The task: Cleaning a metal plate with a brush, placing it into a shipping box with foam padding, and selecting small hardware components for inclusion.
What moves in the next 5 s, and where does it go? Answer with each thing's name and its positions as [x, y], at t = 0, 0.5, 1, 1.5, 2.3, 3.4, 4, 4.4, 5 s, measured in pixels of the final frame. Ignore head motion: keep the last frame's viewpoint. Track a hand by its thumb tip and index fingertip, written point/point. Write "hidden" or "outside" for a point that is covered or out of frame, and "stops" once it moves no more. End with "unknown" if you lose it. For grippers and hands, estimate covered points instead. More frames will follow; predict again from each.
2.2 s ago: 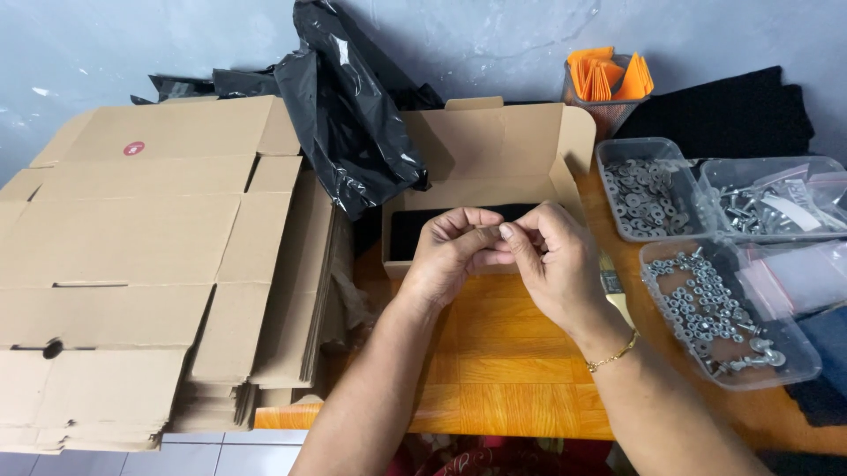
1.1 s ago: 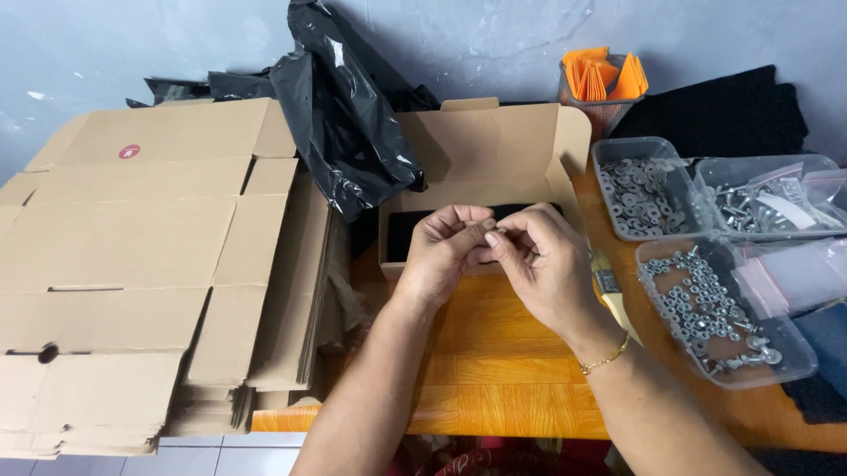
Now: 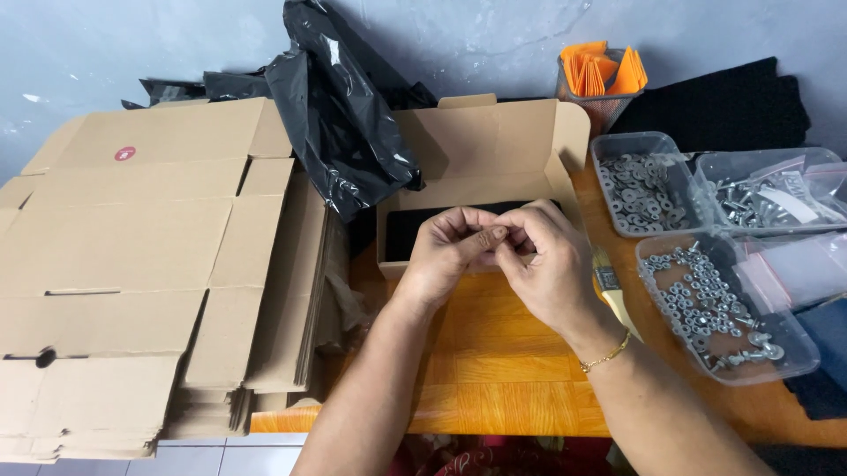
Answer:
small metal bolt with nut and washer: hidden [518, 220] [539, 205] [558, 197] [524, 250] hidden [518, 257] stops
open cardboard shipping box with black foam: [475, 188] [475, 188] [475, 190] [479, 210] [479, 220] stops
left hand: [509, 227]/[503, 221] [493, 224]/[493, 228] [496, 240]/[489, 242] [518, 294]/[495, 287] [505, 276]/[488, 267] [477, 278]/[461, 248] [497, 231]/[492, 220] [491, 228]/[487, 226] [490, 229]/[485, 227]
right hand: [503, 235]/[499, 222] [516, 220]/[519, 213] [534, 210]/[537, 200] [551, 204]/[553, 194] [521, 256]/[520, 247] [510, 265]/[511, 252] [530, 230]/[532, 209] [621, 222]/[630, 203] [735, 197]/[737, 206]

